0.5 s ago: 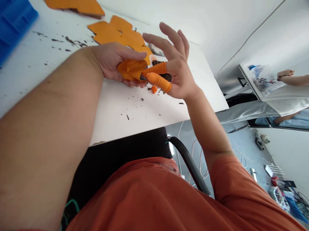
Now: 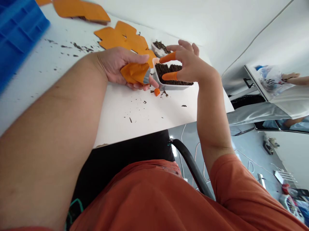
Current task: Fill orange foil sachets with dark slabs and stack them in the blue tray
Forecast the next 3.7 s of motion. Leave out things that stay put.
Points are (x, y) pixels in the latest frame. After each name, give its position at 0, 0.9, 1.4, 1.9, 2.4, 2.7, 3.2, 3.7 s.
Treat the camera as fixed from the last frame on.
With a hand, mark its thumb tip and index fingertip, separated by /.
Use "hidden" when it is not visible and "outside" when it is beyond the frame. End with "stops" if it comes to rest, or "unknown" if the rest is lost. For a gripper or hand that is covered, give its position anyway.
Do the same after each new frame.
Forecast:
orange foil sachet: (135, 73) (134, 72) (134, 71) (135, 69) (132, 67) (133, 66) (132, 66) (130, 65)
dark pressed slab: hidden hidden hidden (168, 54) (153, 62) (153, 56) (146, 63) (143, 60)
left hand: (152, 59)/(152, 85) (145, 52)/(152, 83) (144, 52)/(148, 84) (143, 53)/(149, 76) (138, 46)/(151, 70) (140, 46)/(153, 64) (137, 42)/(150, 68) (134, 37)/(149, 60)
right hand: (166, 79)/(160, 67) (163, 79)/(159, 68) (162, 78)/(156, 68) (173, 51)/(169, 46) (158, 61)/(149, 51) (160, 60)/(151, 45) (154, 71)/(143, 52) (152, 65)/(137, 54)

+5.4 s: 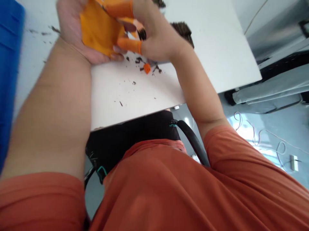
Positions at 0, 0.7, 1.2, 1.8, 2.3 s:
orange foil sachet: (100, 29) (106, 43) (119, 45) outside hidden
left hand: outside outside/(131, 41) (119, 15)/(129, 34) unknown
right hand: (119, 37)/(112, 12) (127, 55)/(114, 40) (129, 37)/(123, 36) outside outside

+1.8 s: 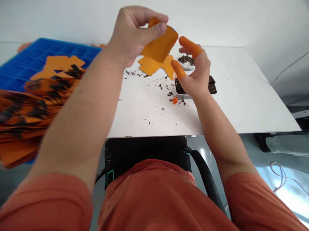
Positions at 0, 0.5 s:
orange foil sachet: (159, 42) (142, 45)
left hand: (168, 33)/(166, 21) (157, 18)/(130, 17)
right hand: (173, 62)/(175, 35) (164, 69)/(154, 65)

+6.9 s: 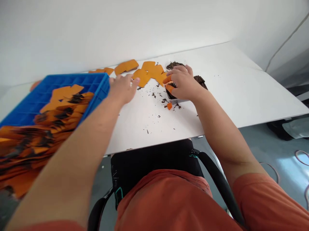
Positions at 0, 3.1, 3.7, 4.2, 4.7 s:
left hand: (137, 80)/(133, 79) (142, 73)/(140, 75) unknown

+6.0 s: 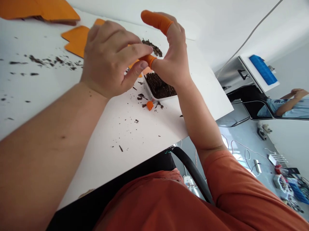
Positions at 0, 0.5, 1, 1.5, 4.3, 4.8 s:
left hand: (141, 67)/(149, 49) (148, 74)/(148, 61) (150, 74)/(149, 66) (155, 77)/(153, 67) (150, 91)/(158, 48) (158, 100)/(166, 57)
right hand: (158, 62)/(141, 20) (153, 60)/(149, 25) (148, 62)/(150, 25) (157, 65)/(151, 21) unknown

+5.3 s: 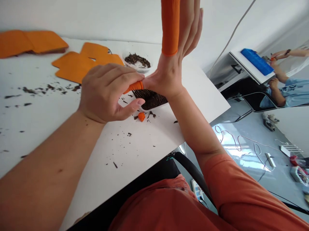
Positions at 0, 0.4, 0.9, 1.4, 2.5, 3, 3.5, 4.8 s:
left hand: (143, 103)/(143, 77) (136, 99)/(137, 78) (134, 96)/(136, 79) (133, 102)/(140, 79) (141, 100)/(140, 81) (149, 92)/(151, 76) (155, 94)/(142, 75) (154, 85)/(147, 76)

